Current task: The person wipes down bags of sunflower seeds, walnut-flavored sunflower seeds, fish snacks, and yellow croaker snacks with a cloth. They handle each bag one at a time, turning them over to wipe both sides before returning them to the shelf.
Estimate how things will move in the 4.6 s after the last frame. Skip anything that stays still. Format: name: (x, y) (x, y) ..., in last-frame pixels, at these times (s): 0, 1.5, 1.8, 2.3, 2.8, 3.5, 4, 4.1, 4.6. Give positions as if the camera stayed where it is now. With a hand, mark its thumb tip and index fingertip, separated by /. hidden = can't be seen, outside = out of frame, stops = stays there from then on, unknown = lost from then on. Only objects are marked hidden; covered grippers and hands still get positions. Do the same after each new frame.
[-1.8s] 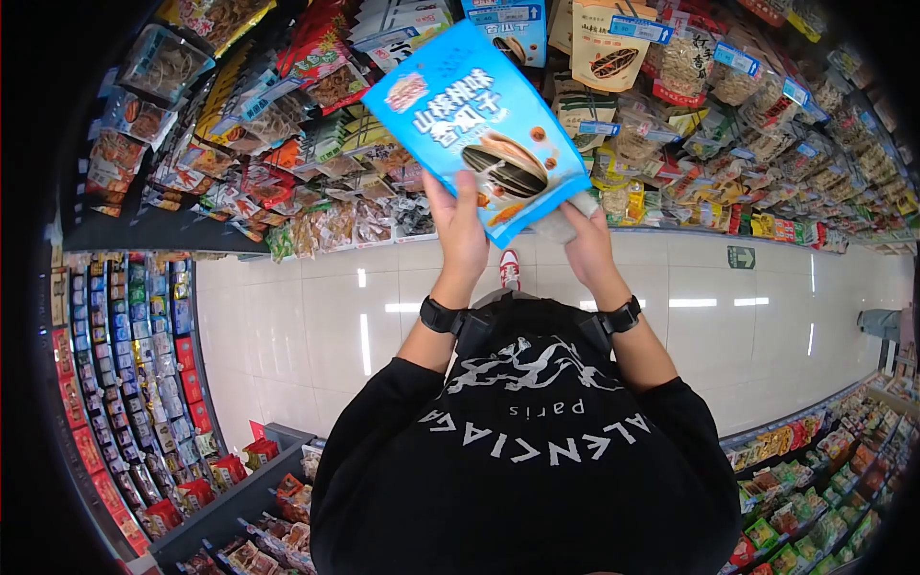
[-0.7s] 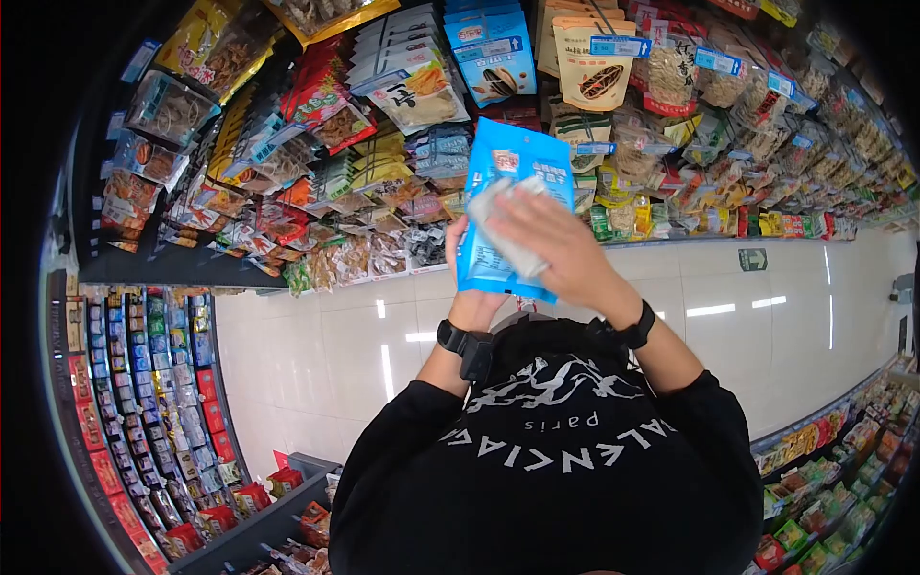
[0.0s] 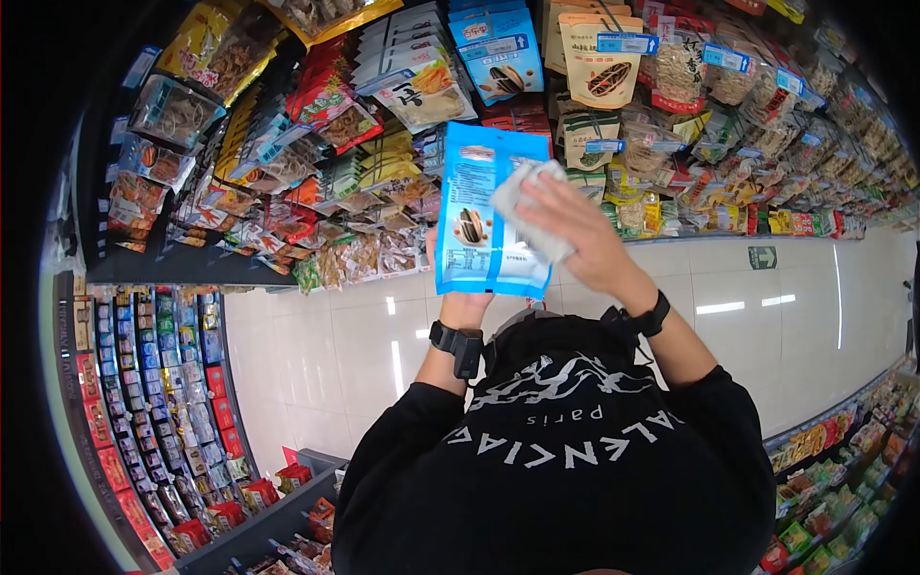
blue sunflower seed bag: (493, 210) (544, 210) (520, 198) (500, 185) (551, 186) (508, 179) (527, 157) (522, 149) (495, 82)
white wiping cloth: (532, 210) (599, 201) (604, 180) (574, 215) (557, 194) (590, 232) (577, 210) (570, 197) (547, 142)
left hand: (441, 227)/(472, 205) (530, 235)/(518, 205) (513, 223)/(499, 205) (492, 206)/(480, 197) (541, 227)/(523, 197) (502, 205)/(483, 186) (507, 188)/(491, 162) (508, 177)/(490, 150) (477, 82)/(467, 64)
right hand: (554, 232)/(519, 207) (570, 209)/(564, 185) (606, 180)/(605, 164) (570, 230)/(567, 204) (556, 223)/(539, 183) (595, 229)/(587, 211) (545, 185)/(548, 164) (538, 173)/(544, 155) (526, 120)/(534, 111)

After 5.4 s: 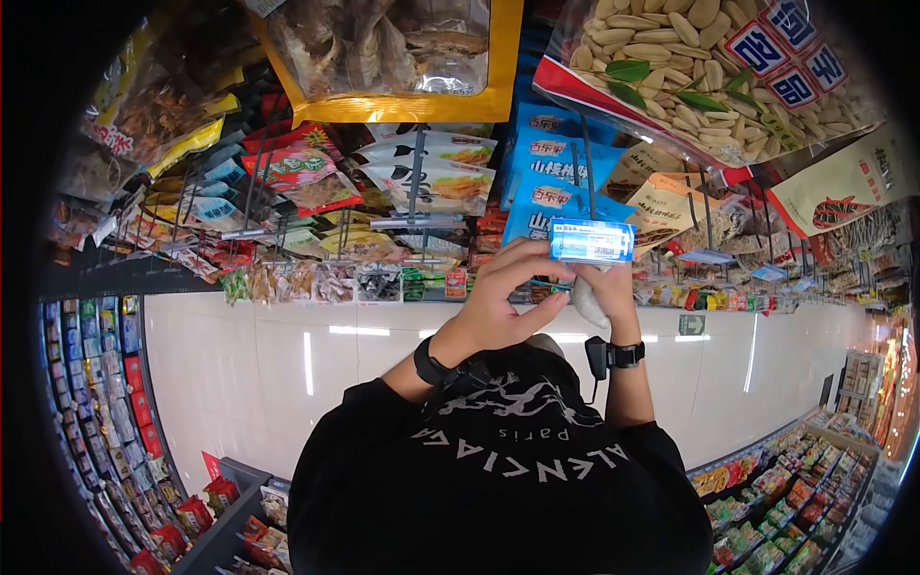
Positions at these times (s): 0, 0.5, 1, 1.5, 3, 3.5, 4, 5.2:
blue sunflower seed bag: (561, 224) (561, 196) stops
white wiping cloth: (588, 300) (588, 275) (555, 294) (478, 269) (450, 476) (404, 480) (366, 503) (377, 474)
white fish snack bag: (431, 191) (431, 191) (431, 191) (431, 191) (434, 430) (372, 420) (411, 453) (349, 422)
left hand: (561, 299)/(567, 275) (560, 309)/(562, 289) (472, 283)/(457, 260) (395, 236)/(369, 199) (394, 467)/(408, 442) (345, 459)/(364, 438) (376, 485)/(382, 464) (335, 464)/(350, 438)
right hand: (574, 260)/(579, 246) (584, 226)/(593, 209) (542, 269)/(547, 251) (467, 236)/(488, 203) (448, 472)/(447, 475) (409, 484)/(387, 480) (372, 508)/(355, 500) (396, 482)/(369, 475)

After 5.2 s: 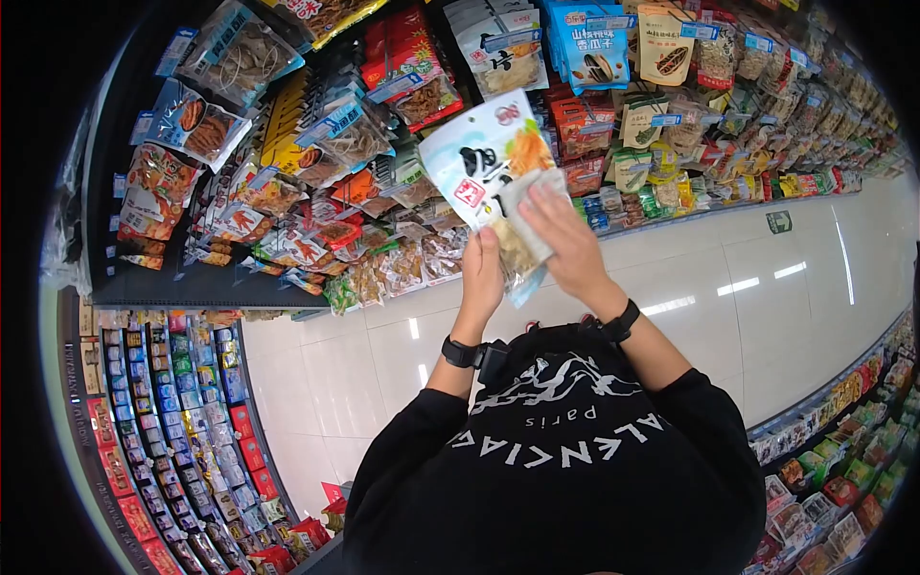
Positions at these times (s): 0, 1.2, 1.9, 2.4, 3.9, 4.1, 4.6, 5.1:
white wiping cloth: (533, 213) (525, 241) (561, 165) (493, 248) (474, 239) (448, 271) (521, 175) (498, 268)
white fish snack bag: (496, 190) (475, 180) (519, 228) (504, 198) (441, 197) (428, 184) (409, 224) (451, 213)
left hand: (487, 228)/(497, 222) (495, 224)/(467, 201) (502, 253)/(515, 233) (433, 238)/(470, 214) (386, 251)/(419, 218) (376, 251)/(409, 219) (361, 256)/(390, 229) (437, 259)/(439, 228)
right hand: (555, 236)/(526, 202) (530, 264)/(510, 228) (573, 186)/(559, 153) (517, 263)/(482, 242) (500, 263)/(460, 249) (476, 293)/(436, 290) (524, 195)/(523, 173) (496, 227)/(483, 214)

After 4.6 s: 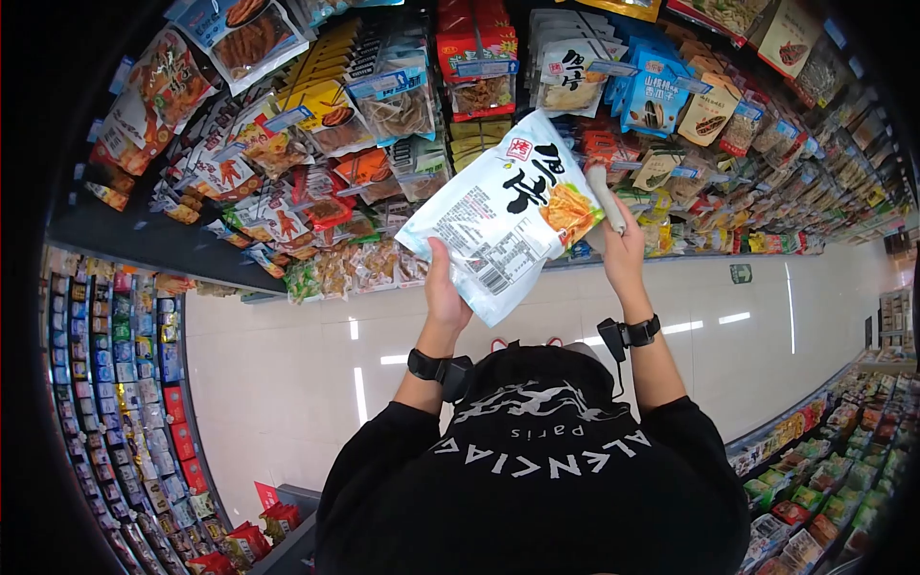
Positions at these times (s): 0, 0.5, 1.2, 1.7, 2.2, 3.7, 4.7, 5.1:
white wiping cloth: (605, 197) (585, 282) (634, 217) (646, 160) (644, 148) (627, 130) (474, 127) (501, 122)
white fish snack bag: (503, 216) (568, 217) (590, 173) (593, 136) (596, 121) (580, 76) stops
left hand: (429, 238)/(460, 216) (525, 261)/(535, 228) (581, 180)/(565, 138) (577, 114)/(556, 97) (577, 88)/(560, 62) (590, 111)/(578, 94) (459, 108)/(459, 110) (462, 97)/(460, 87)
right hand: (605, 217)/(605, 195) (598, 242)/(573, 225) (618, 194)/(612, 187) (627, 144)/(620, 141) (626, 136)/(620, 133) (619, 112)/(621, 108) (488, 114)/(487, 103) (506, 111)/(507, 103)

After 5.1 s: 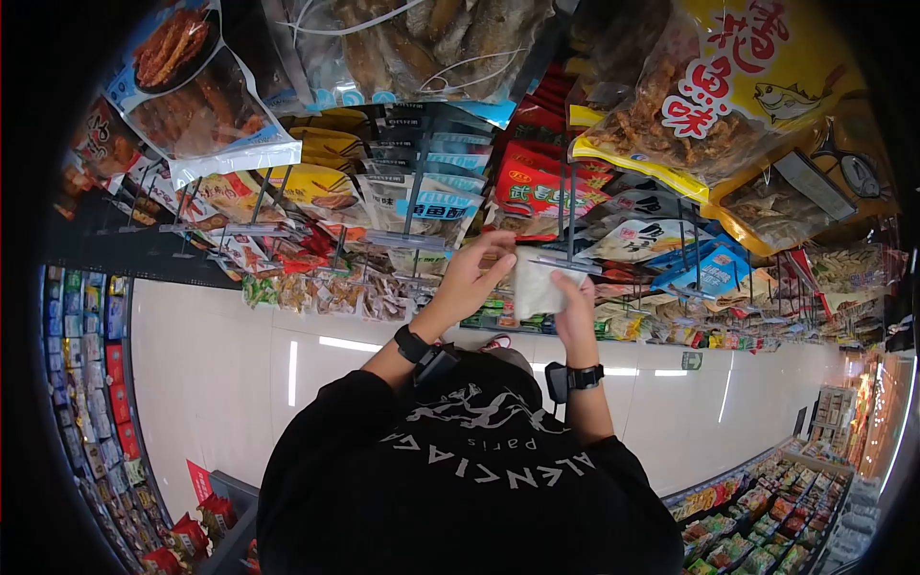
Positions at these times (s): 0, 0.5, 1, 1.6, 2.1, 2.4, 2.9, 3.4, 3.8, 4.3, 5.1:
white wiping cloth: (542, 285) (551, 269) (563, 343) (606, 403) (595, 451) (543, 487) (570, 470) (509, 502) (506, 506) (576, 460) (510, 525)
red and yellow fish snack bag: (543, 201) (540, 219) (538, 299) (559, 410) (561, 448) (551, 446) (522, 475) (493, 442) (475, 445) (482, 450) (528, 458)
left hand: (513, 262)/(513, 237) (512, 252)/(500, 221) (526, 338)/(530, 313) (552, 439)/(547, 416) (548, 480)/(547, 464) (520, 480)/(522, 466) (515, 503)/(513, 480) (464, 478)/(475, 442) (454, 496)/(463, 451) (449, 489)/(456, 455) (456, 502)/(508, 464)
right hand: (553, 277)/(555, 256) (563, 257)/(563, 244) (572, 335)/(573, 320) (598, 416)/(611, 405) (583, 460)/(593, 447) (538, 496)/(536, 487) (562, 477)/(570, 465) (509, 508)/(498, 509) (505, 514)/(494, 516) (575, 466)/(585, 447) (504, 533)/(501, 533)

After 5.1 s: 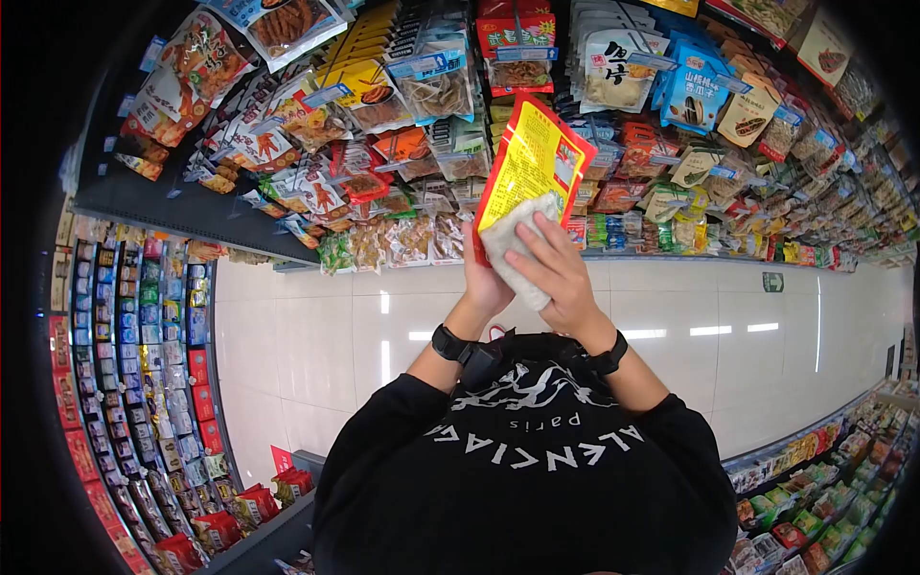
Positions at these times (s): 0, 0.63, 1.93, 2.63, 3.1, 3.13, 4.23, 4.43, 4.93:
white wiping cloth: (520, 249) (601, 168) (528, 242) (611, 219) (622, 254) (624, 253) (565, 140) (559, 126) (554, 118)
red and yellow fish snack bag: (532, 184) (548, 228) (518, 175) (524, 175) (603, 196) (603, 199) (538, 104) (534, 93) (521, 87)
left hand: (461, 230)/(520, 207) (513, 244)/(540, 232) (462, 216)/(495, 200) (492, 229)/(499, 218) (583, 264)/(614, 231) (586, 266)/(615, 232) (512, 90)/(498, 68) (514, 79)/(509, 66) (513, 86)/(508, 63)
right hand: (522, 277)/(507, 252) (604, 188)/(597, 155) (537, 279)/(515, 261) (617, 227)/(611, 208) (613, 220)/(605, 208) (614, 220)/(607, 212) (561, 113)/(567, 127) (554, 97)/(557, 108) (547, 88)/(544, 92)

